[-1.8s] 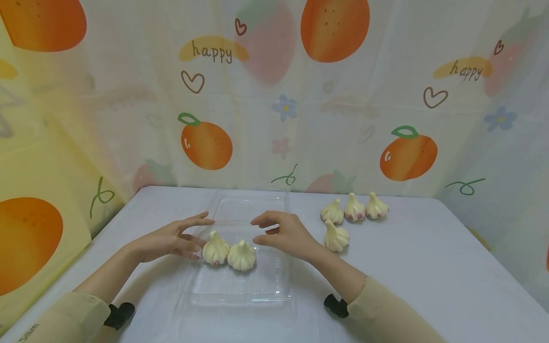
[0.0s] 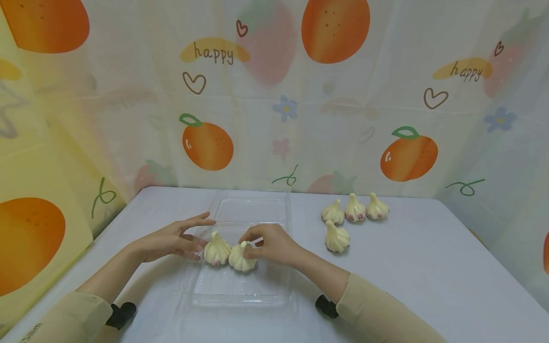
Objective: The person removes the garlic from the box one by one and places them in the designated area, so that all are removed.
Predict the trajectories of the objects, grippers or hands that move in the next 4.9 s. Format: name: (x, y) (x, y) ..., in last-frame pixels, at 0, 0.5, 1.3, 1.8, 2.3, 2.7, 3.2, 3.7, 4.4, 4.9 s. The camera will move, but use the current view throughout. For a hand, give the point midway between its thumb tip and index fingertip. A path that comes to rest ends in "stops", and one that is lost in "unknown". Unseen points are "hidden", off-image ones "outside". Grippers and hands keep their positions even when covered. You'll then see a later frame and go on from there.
white garlic bulb: (243, 257) (244, 259) (244, 253) (248, 244) (265, 225) (280, 214) (303, 208) (326, 204) (350, 210) (362, 218)
right hand: (237, 250) (237, 250) (239, 243) (244, 234) (262, 216) (279, 204) (304, 200) (327, 195) (350, 202) (362, 210)

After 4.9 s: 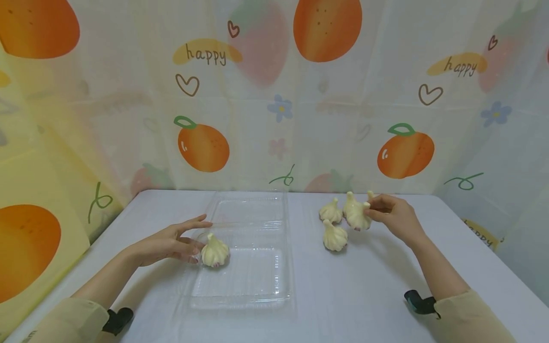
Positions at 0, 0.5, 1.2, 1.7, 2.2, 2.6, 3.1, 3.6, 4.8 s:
white garlic bulb: (359, 216) (363, 225) (365, 232) (366, 235) stops
right hand: (359, 208) (363, 215) (362, 221) (362, 224) (363, 225) (361, 226) (359, 223) (351, 212) (285, 223)

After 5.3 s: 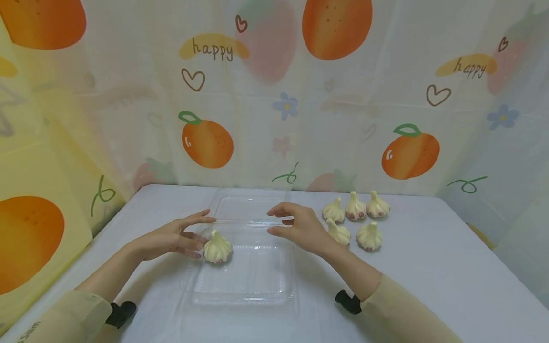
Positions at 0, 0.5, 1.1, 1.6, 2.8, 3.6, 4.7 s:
white garlic bulb: (218, 249) (218, 249) (218, 249) (218, 249) (216, 250) (216, 251) (233, 240)
right hand: (263, 223) (246, 223) (225, 229) (215, 233) (213, 248) (211, 253) (229, 244)

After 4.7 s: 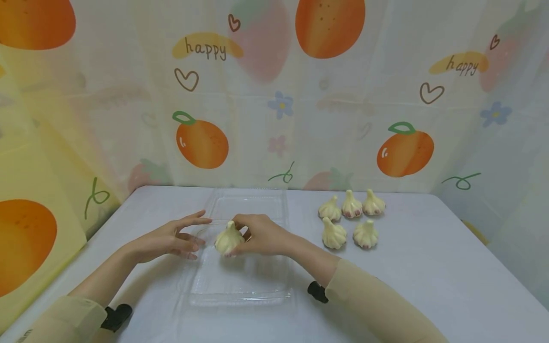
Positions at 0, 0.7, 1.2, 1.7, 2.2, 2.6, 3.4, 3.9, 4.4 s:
white garlic bulb: (229, 240) (258, 213) (286, 196) (326, 186) (361, 184) (385, 188) (404, 207) (403, 218) (395, 225)
right hand: (225, 244) (254, 217) (282, 199) (320, 190) (357, 188) (380, 192) (400, 209) (397, 220) (390, 226)

